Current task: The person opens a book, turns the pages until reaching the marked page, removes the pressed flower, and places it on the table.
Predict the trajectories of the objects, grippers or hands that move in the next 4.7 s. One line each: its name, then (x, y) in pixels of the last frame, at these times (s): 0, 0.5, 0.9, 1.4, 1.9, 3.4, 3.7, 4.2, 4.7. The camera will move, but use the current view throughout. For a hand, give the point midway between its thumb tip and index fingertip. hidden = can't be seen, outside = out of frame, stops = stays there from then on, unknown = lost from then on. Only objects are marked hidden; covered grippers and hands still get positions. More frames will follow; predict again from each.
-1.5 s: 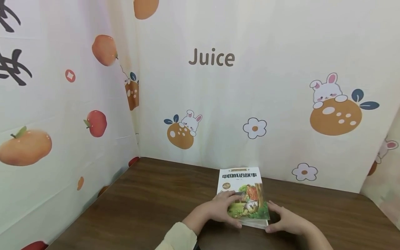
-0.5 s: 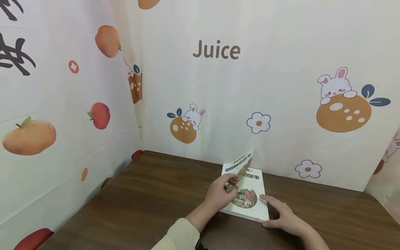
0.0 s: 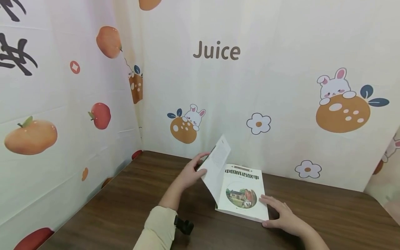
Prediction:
illustrated Chinese storybook: (234, 186) (226, 186) (223, 187) stops
left hand: (208, 164) (194, 168) (188, 179) (189, 184) (191, 186) (231, 202) (233, 201) (244, 209) (242, 207)
right hand: (262, 213) (262, 213) (262, 213) (262, 213) (265, 213) (266, 210) (266, 208) (266, 206) (271, 197)

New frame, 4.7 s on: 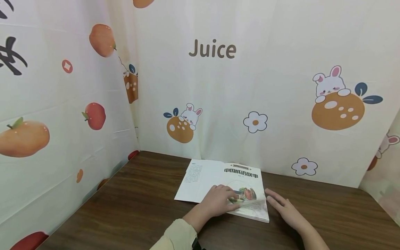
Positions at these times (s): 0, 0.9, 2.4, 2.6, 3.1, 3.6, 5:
left hand: (240, 206) (237, 198) (186, 187) (186, 188) (187, 193) (213, 193) (238, 209)
right hand: (268, 196) (263, 207) stops

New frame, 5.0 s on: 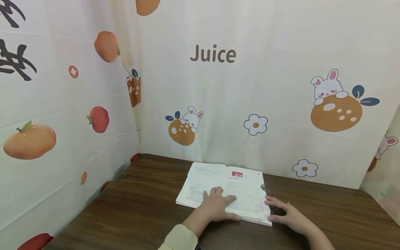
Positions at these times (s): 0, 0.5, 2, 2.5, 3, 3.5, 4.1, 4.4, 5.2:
left hand: (239, 210) (240, 208) (241, 202) (237, 191) (220, 174) (194, 176) (180, 195) (181, 197) (221, 192)

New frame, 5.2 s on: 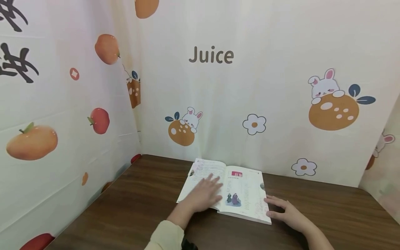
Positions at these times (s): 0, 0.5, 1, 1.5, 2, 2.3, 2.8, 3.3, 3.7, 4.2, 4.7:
left hand: (221, 191) (227, 201) (233, 207) (234, 206) (261, 205) (264, 205) (259, 196) (223, 178) (198, 183) (187, 196) (186, 198)
right hand: (267, 208) (266, 210) (266, 210) (265, 206) (265, 204) (266, 204) (271, 196) (271, 197) (270, 198) stops

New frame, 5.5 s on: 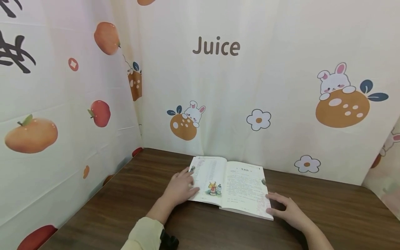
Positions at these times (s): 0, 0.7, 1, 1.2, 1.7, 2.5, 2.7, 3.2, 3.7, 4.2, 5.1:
left hand: (197, 191) (231, 197) (233, 204) (232, 205) (233, 203) (233, 200) (237, 200) (240, 194) (230, 188) (225, 196) (223, 196)

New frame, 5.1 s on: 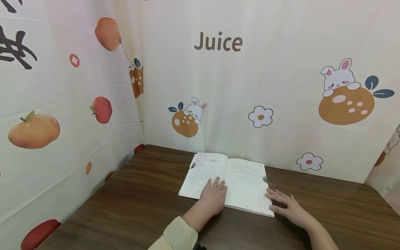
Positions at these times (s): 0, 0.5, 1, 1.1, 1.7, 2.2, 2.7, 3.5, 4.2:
left hand: (224, 193) (224, 193) (233, 194) (236, 199) (237, 200) (238, 201) (238, 197) (233, 187) (234, 179)

